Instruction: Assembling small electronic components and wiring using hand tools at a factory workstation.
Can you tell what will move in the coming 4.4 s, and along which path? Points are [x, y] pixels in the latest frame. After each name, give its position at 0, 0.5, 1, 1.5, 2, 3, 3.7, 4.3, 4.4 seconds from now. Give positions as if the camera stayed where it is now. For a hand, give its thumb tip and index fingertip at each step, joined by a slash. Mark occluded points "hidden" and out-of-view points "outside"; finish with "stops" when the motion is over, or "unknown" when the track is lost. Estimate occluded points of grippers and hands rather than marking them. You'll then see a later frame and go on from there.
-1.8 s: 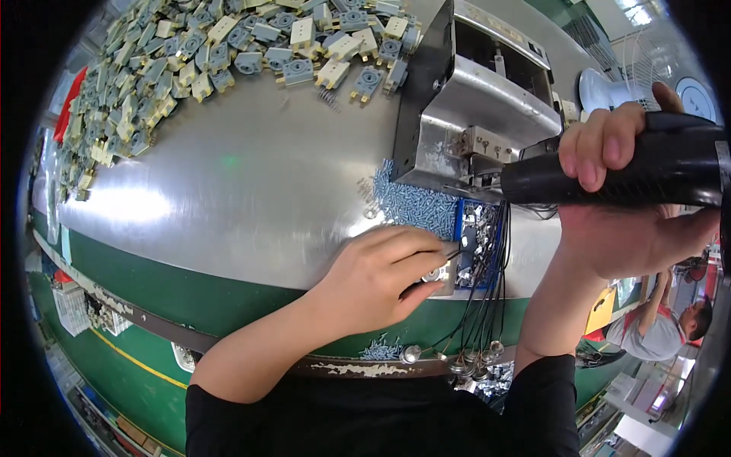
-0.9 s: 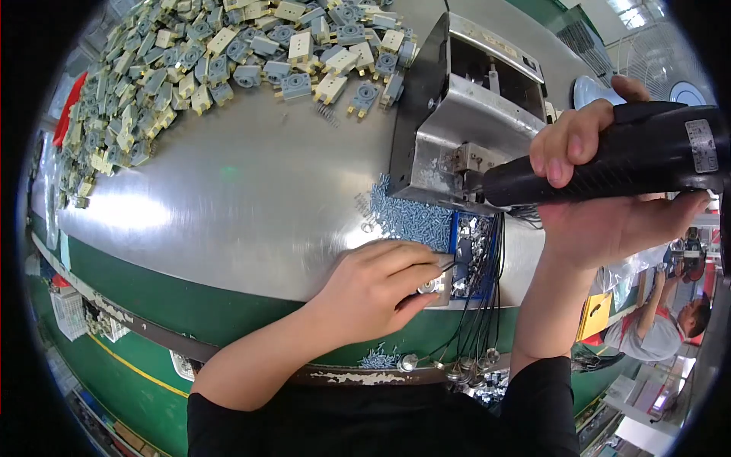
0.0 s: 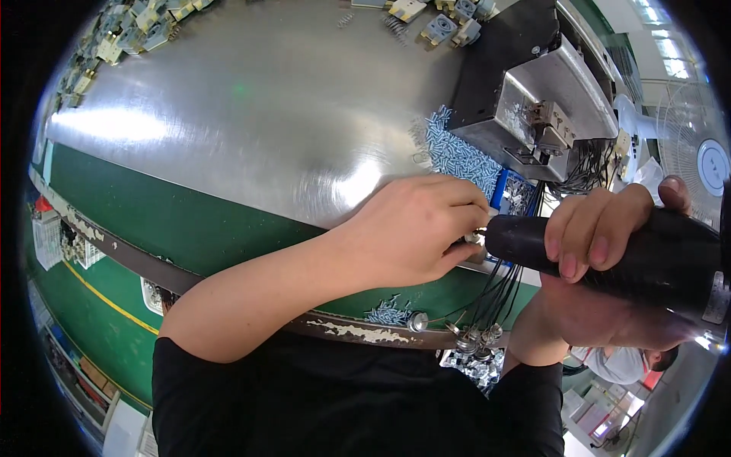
black electric screwdriver: [611, 254] [588, 273] [621, 282] [665, 200] [667, 174] stops
grey and cream thermostat housing: [472, 236] [466, 235] [465, 234] [460, 252] [454, 244] [623, 128] [628, 136] stops
black capillary wire with metal disc: hidden hidden hidden hidden hidden hidden [502, 292] [510, 294] [518, 294]
left hand: [458, 249]/[471, 226] [455, 245]/[473, 218] [455, 247]/[476, 221] [461, 264]/[481, 244] [460, 262]/[474, 239] [437, 331]/[451, 323] [474, 323]/[486, 283] [501, 292]/[503, 264] [501, 289]/[504, 263]
right hand: [693, 358]/[668, 142] [632, 412]/[644, 242] unknown

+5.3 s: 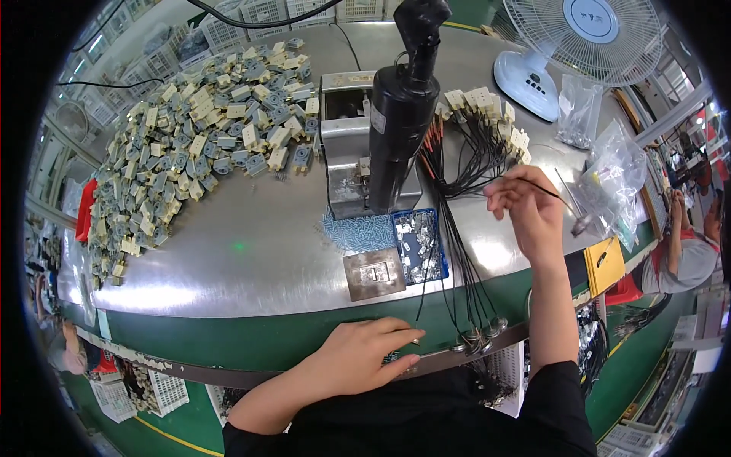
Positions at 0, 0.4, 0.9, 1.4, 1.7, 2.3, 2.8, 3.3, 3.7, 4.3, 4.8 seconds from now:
black capillary wire with metal disc: [520, 179] [402, 233] [389, 286] [376, 282] [362, 296] [399, 296] [409, 298] [418, 293] [431, 292] [386, 334] [409, 297]
black capillary wire with metal disc: hidden [140, 291] [140, 291] [140, 291] [140, 291] [138, 301] [178, 315] [244, 335] [254, 329] [184, 436] [202, 451]
left hand: [409, 359]/[418, 332] [383, 336]/[362, 234] [359, 302]/[383, 304] [365, 284]/[365, 307] [337, 298]/[341, 302] [156, 265]/[152, 264] [227, 294]/[227, 284] [232, 317]/[220, 301] [174, 332]/[161, 325] [127, 435]/[104, 425] unknown
right hand: [528, 186]/[504, 173] [409, 245]/[429, 233] [403, 292]/[400, 278] [392, 291]/[391, 284] [378, 292]/[380, 285] [406, 303]/[411, 290] [412, 306]/[417, 288] [417, 309]/[423, 284] [426, 315]/[431, 285] [394, 330]/[394, 321] [394, 454]/[335, 398]

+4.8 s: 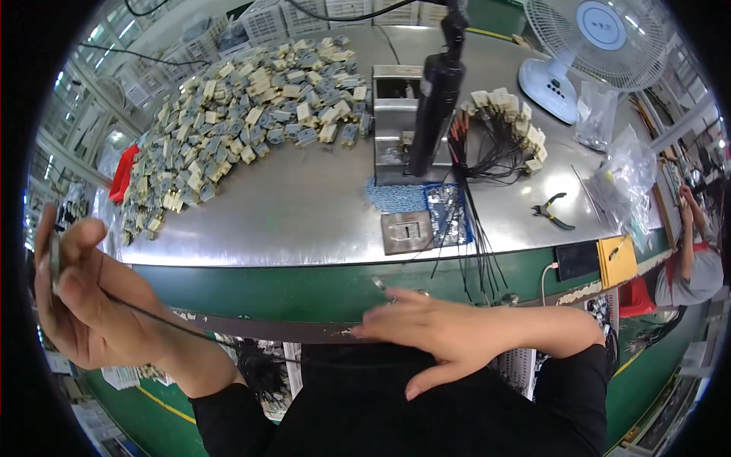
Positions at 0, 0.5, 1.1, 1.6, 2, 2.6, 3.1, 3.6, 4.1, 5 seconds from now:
black capillary wire with metal disc: [228, 344] [510, 244] [505, 268] [474, 294] [474, 300] [481, 299] [469, 289] [472, 287] [482, 272] [471, 271]
left hand: [66, 286]/[47, 243] [321, 273]/[315, 246] [445, 340]/[448, 331] [410, 297]/[422, 281] [411, 296]/[432, 268] [406, 320]/[439, 282] [423, 338]/[413, 305] [421, 329]/[410, 302] [407, 301]/[418, 289] [403, 294]/[421, 301]
right hand: [410, 391]/[363, 325] [562, 221]/[558, 213] [468, 322]/[488, 304] [480, 295]/[472, 278] [484, 302]/[472, 285] [482, 297]/[484, 279] [445, 314]/[447, 306] [438, 301]/[458, 297] [441, 290]/[452, 287] [441, 300]/[423, 288]

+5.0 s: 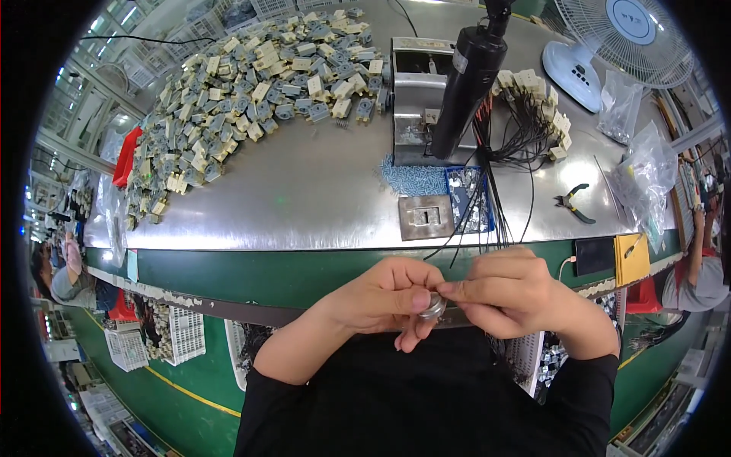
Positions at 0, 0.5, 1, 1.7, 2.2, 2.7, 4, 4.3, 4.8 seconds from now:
black capillary wire with metal disc: [497, 268] [493, 244] [494, 236] [503, 208] [494, 186] [473, 189] [509, 201] [506, 204] [496, 203]
grey and cream thermostat housing: hidden hidden hidden hidden [223, 180] [215, 189] [416, 206] [436, 214] [440, 214]
left hand: [426, 292]/[443, 299] [430, 271]/[430, 258] [435, 268]/[443, 268] [276, 173]/[264, 160] [225, 191]/[218, 182] [222, 195]/[209, 187] [422, 222]/[426, 196] [426, 233]/[430, 213] [428, 233]/[431, 212]
right hand: [465, 299]/[447, 287] [468, 274]/[433, 250] [463, 265]/[430, 242] [494, 224]/[482, 207] [481, 202]/[498, 195] [481, 199]/[482, 193] [498, 186]/[493, 174] [497, 189]/[493, 179] [498, 192]/[492, 183]

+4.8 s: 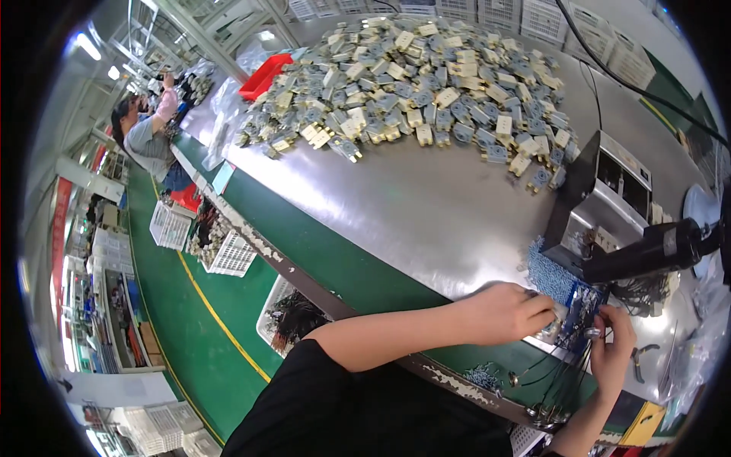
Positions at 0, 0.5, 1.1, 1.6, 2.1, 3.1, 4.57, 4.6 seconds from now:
black capillary wire with metal disc: [595, 330] [596, 329] [592, 333] [583, 353] [596, 311] [569, 311] [561, 316] [561, 316]
grey and cream thermostat housing: [553, 319] [551, 317] [542, 316] [542, 316] [542, 316] [542, 316] [533, 316] [533, 316]
left hand: [530, 326]/[545, 311] [533, 328]/[546, 314] [469, 178]/[467, 156] [475, 184]/[479, 172] [533, 322]/[539, 310] [549, 318]/[565, 294] [533, 331]/[546, 312] [534, 331]/[547, 312]
right hand: [602, 322]/[603, 312] [600, 324]/[602, 311] [597, 336]/[592, 312] [581, 356]/[579, 342] [592, 321]/[599, 307] [571, 318]/[573, 307] [568, 324]/[564, 313] [567, 323]/[564, 312]

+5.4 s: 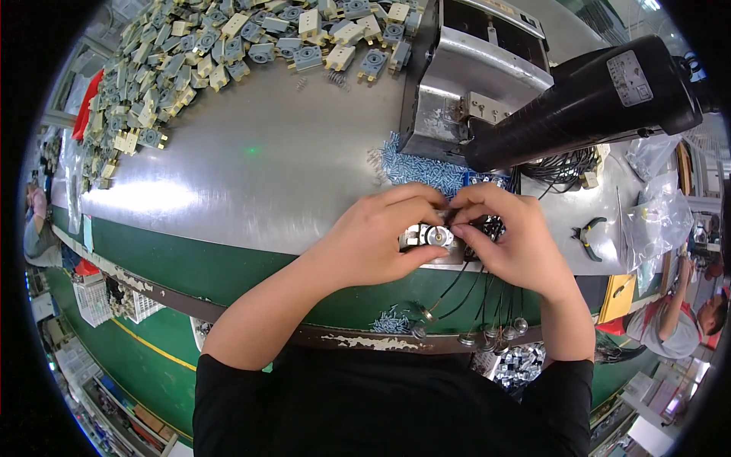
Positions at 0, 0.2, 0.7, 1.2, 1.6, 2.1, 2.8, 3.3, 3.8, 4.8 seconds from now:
black electric screwdriver: [588, 106] [588, 106] [588, 106] [587, 97] [624, 68] [615, 63] [608, 179] [597, 219] [567, 243] [636, 106]
black capillary wire with metal disc: [459, 226] [460, 227] [459, 228] [493, 217] [503, 218] [502, 218] [464, 225] [458, 229] [458, 227] [501, 218]
right hand: [463, 231]/[458, 206] [460, 224]/[449, 203] [461, 228]/[462, 201] [637, 177]/[581, 64] [707, 122]/[575, 6] [699, 109]/[574, 2] [709, 248]/[557, 52] [668, 315]/[557, 92] [627, 368]/[567, 147] unknown

